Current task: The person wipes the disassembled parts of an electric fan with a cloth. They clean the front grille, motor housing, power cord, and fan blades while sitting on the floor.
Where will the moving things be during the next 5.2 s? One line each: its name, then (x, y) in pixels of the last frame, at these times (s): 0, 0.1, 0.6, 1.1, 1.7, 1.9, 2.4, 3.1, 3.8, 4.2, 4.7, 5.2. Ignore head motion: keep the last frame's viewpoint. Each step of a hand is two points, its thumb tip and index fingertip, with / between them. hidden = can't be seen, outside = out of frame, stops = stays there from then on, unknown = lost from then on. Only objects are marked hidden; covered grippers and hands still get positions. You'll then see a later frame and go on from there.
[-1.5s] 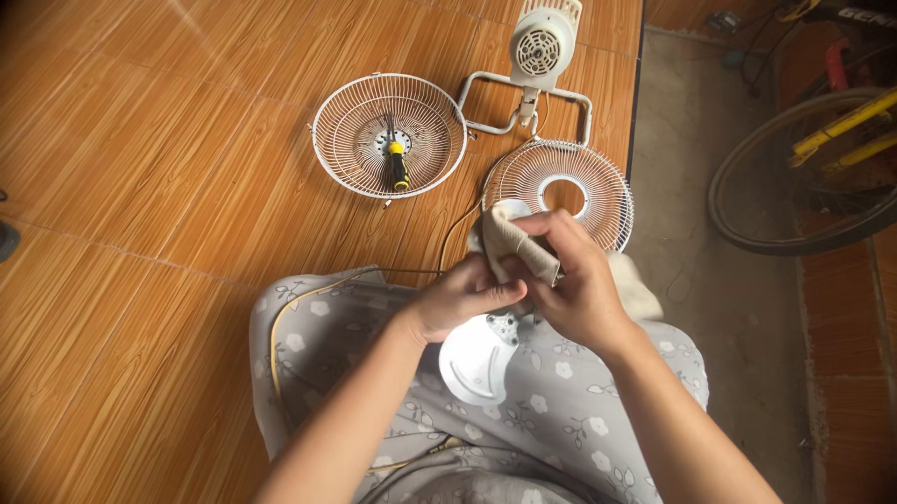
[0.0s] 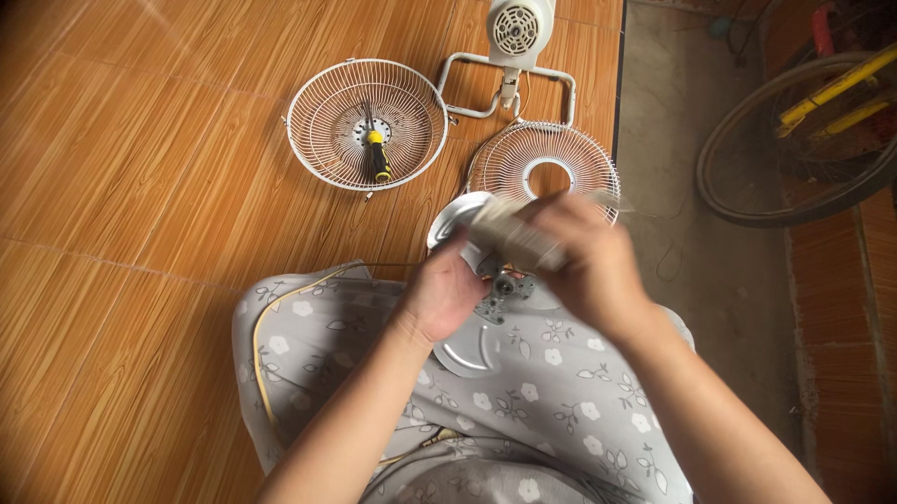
three-bladed metal fan propeller: (502, 286) (498, 291) (502, 293) (492, 284) (458, 280) (478, 260) (487, 269) (482, 299) (466, 291) (463, 290) (452, 275) (443, 270)
beige cleaning cloth: (513, 235) (523, 256) (508, 247) (575, 238) (754, 213) (579, 242) (574, 220) (538, 243) (533, 232) (554, 220) (499, 243) (471, 314)
left hand: (456, 226)/(485, 218) (444, 215)/(502, 217) (447, 221)/(503, 216) (415, 211)/(477, 202) (372, 191)/(417, 155) (373, 196)/(405, 151) (445, 274)/(466, 271) (502, 295)/(509, 254) (480, 293)/(495, 254) (480, 286)/(498, 246) (464, 260)/(479, 225) (446, 235)/(431, 189)
right hand: (530, 259)/(514, 231) (508, 285)/(490, 263) (514, 264)/(500, 237) (575, 203)/(577, 173) (822, 179)/(791, 161) (597, 236)/(615, 201) (559, 195)/(564, 182) (531, 218)/(532, 199) (529, 237)/(526, 212) (549, 215)/(550, 193) (521, 252)/(512, 221) (482, 326)/(466, 297)

